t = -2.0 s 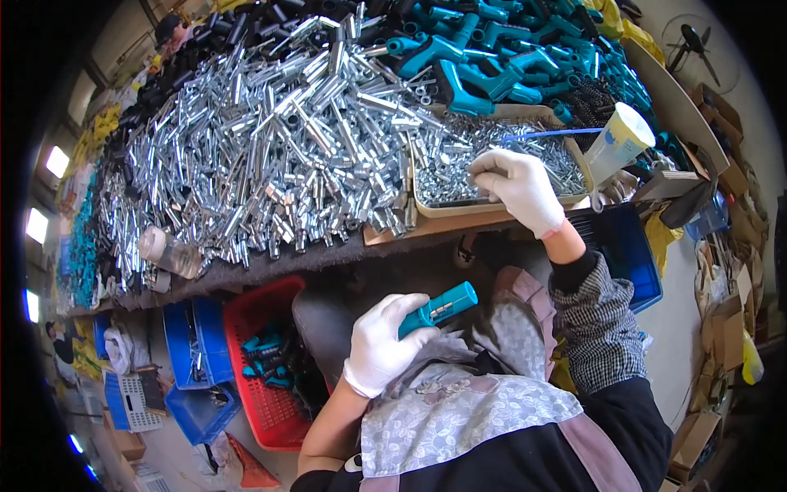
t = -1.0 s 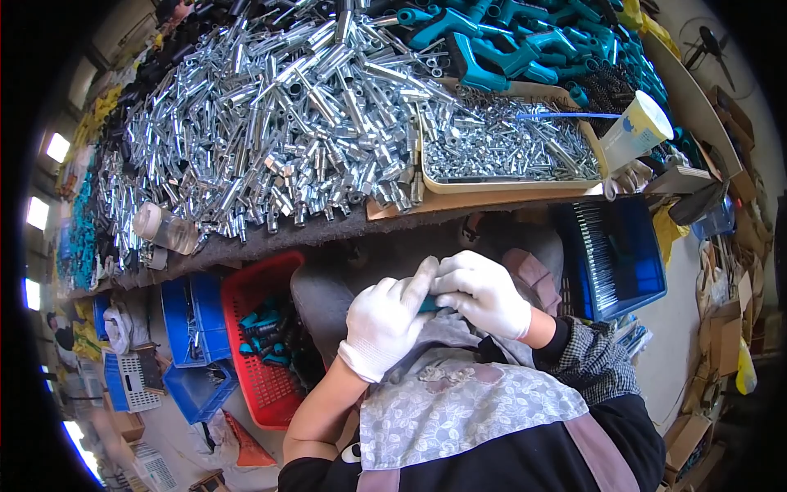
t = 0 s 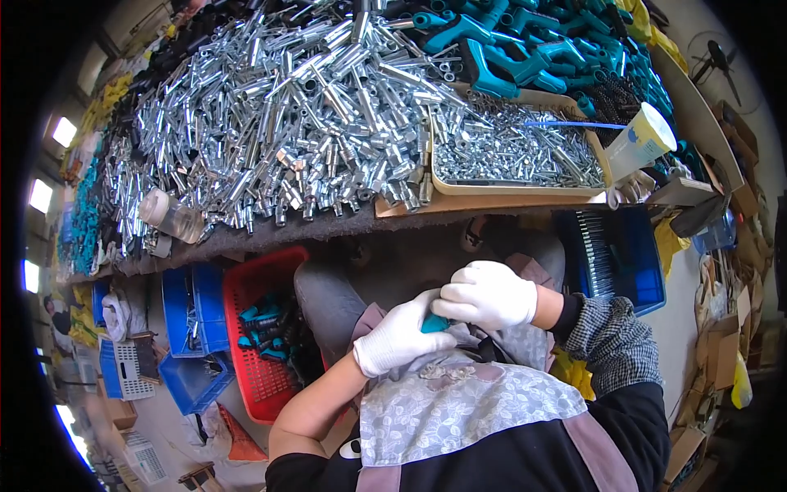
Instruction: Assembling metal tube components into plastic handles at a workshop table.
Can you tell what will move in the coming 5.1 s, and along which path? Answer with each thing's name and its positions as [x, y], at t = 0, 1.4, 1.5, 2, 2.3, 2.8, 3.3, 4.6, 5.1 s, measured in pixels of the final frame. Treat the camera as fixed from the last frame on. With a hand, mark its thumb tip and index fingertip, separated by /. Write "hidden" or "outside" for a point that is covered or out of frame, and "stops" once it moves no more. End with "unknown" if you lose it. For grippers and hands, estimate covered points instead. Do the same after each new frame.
teal barrel with metal tube: [434, 323] [426, 261] [426, 262] [397, 246] [373, 235] [332, 220] [368, 246] [437, 309] [439, 305]
black plastic sleeve: hidden hidden hidden hidden hidden outside [426, 14] [455, 264] [457, 294]
left hand: [456, 340]/[446, 285] [428, 280]/[420, 249] [428, 280]/[418, 248] [380, 259]/[403, 234] [352, 247]/[380, 232] [304, 230]/[351, 230] [349, 263]/[377, 240] [432, 299]/[448, 289] [466, 314]/[448, 279]
right hand: [457, 319]/[437, 305] [433, 265]/[436, 253] [432, 263]/[434, 249] [411, 222]/[398, 198] outside outside [438, 38]/[438, 26] [470, 265]/[454, 229] [554, 168]/[551, 164]

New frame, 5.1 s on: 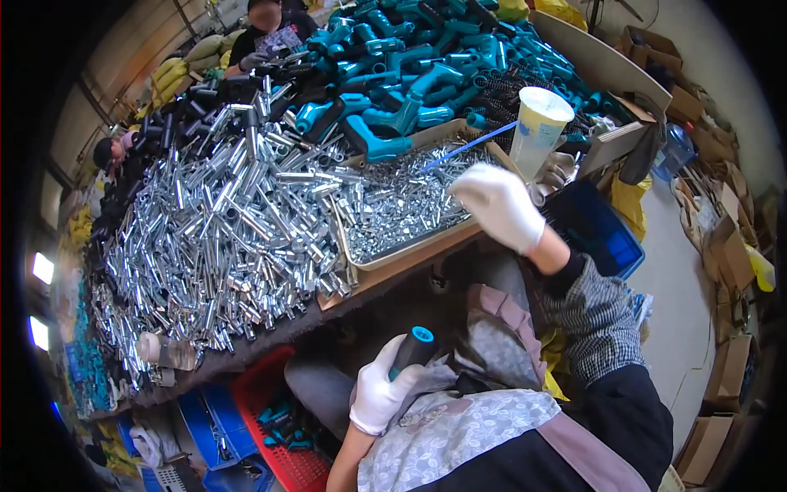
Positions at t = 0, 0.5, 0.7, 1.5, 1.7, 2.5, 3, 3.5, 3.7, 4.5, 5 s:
teal barrel with metal tube: [401, 367] [397, 369] [394, 371] [362, 356] [363, 359] [335, 355] [375, 365] [376, 380] [373, 382] [373, 403] [378, 400]
black plastic sleeve: [414, 352] [410, 352] [409, 353] [375, 336] [377, 340] [334, 339] [385, 345] [391, 358] [389, 363] [395, 395] [400, 390]
dark coil spring: hidden hidden hidden [393, 311] [382, 315] [327, 306] [401, 305] [403, 331] hidden hidden hidden
teal pistol-grip handle: [374, 144] [374, 144] [374, 144] [374, 144] [374, 144] [360, 137] [421, 235] [412, 270] [426, 319] [434, 356] [444, 350]
left hand: [424, 367]/[405, 340] [421, 367]/[401, 340] [420, 369]/[398, 340] [396, 359]/[371, 320] [396, 359]/[371, 322] [339, 357]/[335, 324] [402, 364]/[373, 329] [407, 379]/[379, 345] [404, 385]/[380, 348] [395, 415]/[400, 388] [401, 408]/[397, 380]
right hand: [455, 204]/[452, 201] [468, 154]/[469, 156] [464, 145]/[466, 144] [411, 310]/[402, 303] [390, 310]/[384, 306] [369, 147]/[370, 123] [442, 201]/[406, 215] [436, 243]/[398, 250] [431, 284]/[402, 308] [434, 378]/[409, 378] [441, 378]/[420, 375]

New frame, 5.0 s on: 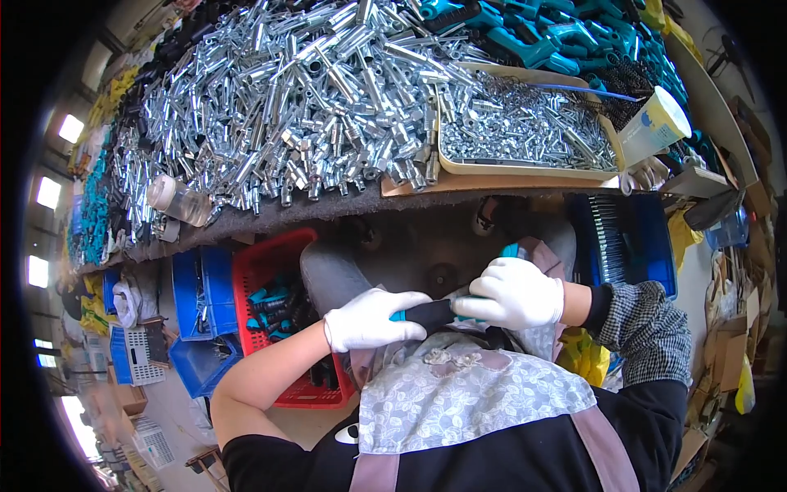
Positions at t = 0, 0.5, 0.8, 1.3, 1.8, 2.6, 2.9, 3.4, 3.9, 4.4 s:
teal barrel with metal tube: [400, 316] [389, 344] [387, 297] [385, 321] [373, 302] [412, 321] [436, 261] [431, 251] [426, 276] [432, 274]
black plastic sleeve: [429, 314] [426, 338] [430, 290] [412, 307] [385, 287] [441, 315] [465, 291] [453, 286] [475, 291] [493, 273]
teal pistol-grip handle: [494, 289] [494, 288] [499, 300] [459, 284] [414, 258] [487, 302] [497, 317] [490, 309] [526, 290] [551, 270]
silver metal nozzle fitting: hidden hidden hidden hidden hidden hidden hidden [326, 158] [374, 259] [384, 272]
left hand: [423, 334]/[427, 303] [413, 335]/[427, 346] [415, 312]/[420, 274] [406, 322]/[400, 304] [398, 305]/[393, 291] [419, 330]/[414, 312] [382, 174]/[371, 162] [332, 164]/[326, 151] [367, 228]/[375, 223] [395, 251]/[395, 248]
right hand: [478, 317]/[459, 305] [482, 333]/[457, 331] [480, 266]/[457, 263] [471, 258]/[452, 245] [458, 288]/[436, 263] [456, 266]/[458, 262] [442, 276]/[434, 279] [420, 265]/[409, 236] [416, 291]/[406, 253] [436, 289]/[422, 261]

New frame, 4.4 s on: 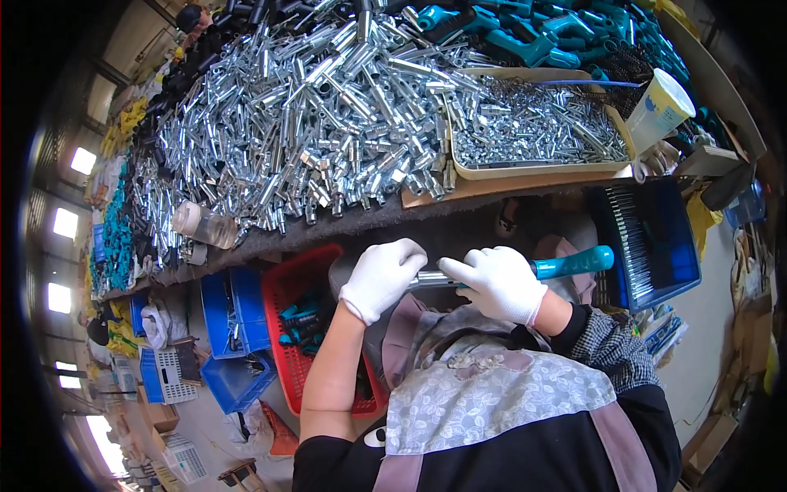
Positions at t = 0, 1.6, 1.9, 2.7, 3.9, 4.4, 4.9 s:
teal barrel with metal tube: [457, 278] [477, 297] [495, 329] [484, 300] [466, 274] [467, 265] [463, 284]
teal pistol-grip handle: [572, 263] [582, 277] [565, 276] [573, 277] [545, 285] [575, 259] [564, 265]
silver metal nozzle fitting: [411, 279] [409, 291] [432, 335] [437, 298] [438, 262] [422, 264] [427, 287]
left hand: [420, 258]/[419, 255] [428, 311]/[428, 291] [436, 345]/[438, 321] [448, 323]/[442, 303] [444, 273]/[449, 247] [440, 258]/[428, 256] [435, 302]/[441, 272]
right hand: [463, 292]/[446, 266] [469, 316]/[461, 298] [476, 335]/[478, 341] [468, 320]/[462, 311] [441, 293]/[449, 285] [456, 265]/[458, 258] [451, 301]/[450, 291]

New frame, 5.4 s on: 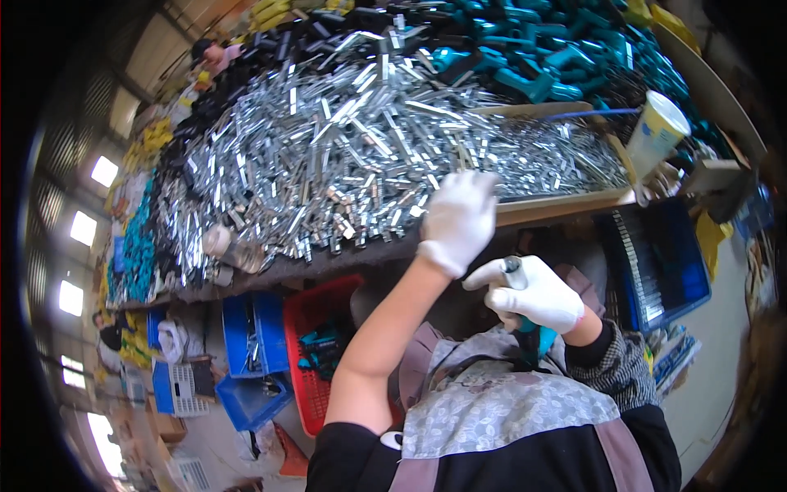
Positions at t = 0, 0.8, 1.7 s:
teal barrel with metal tube: [521, 295] [483, 296] [488, 306]
teal pistol-grip handle: [542, 341] [558, 317] [590, 297]
left hand: [494, 196]/[494, 182] [428, 193]/[413, 185] [439, 297]/[438, 288]
right hand: [486, 298]/[471, 290] [474, 309]/[466, 278] [485, 321]/[479, 291]

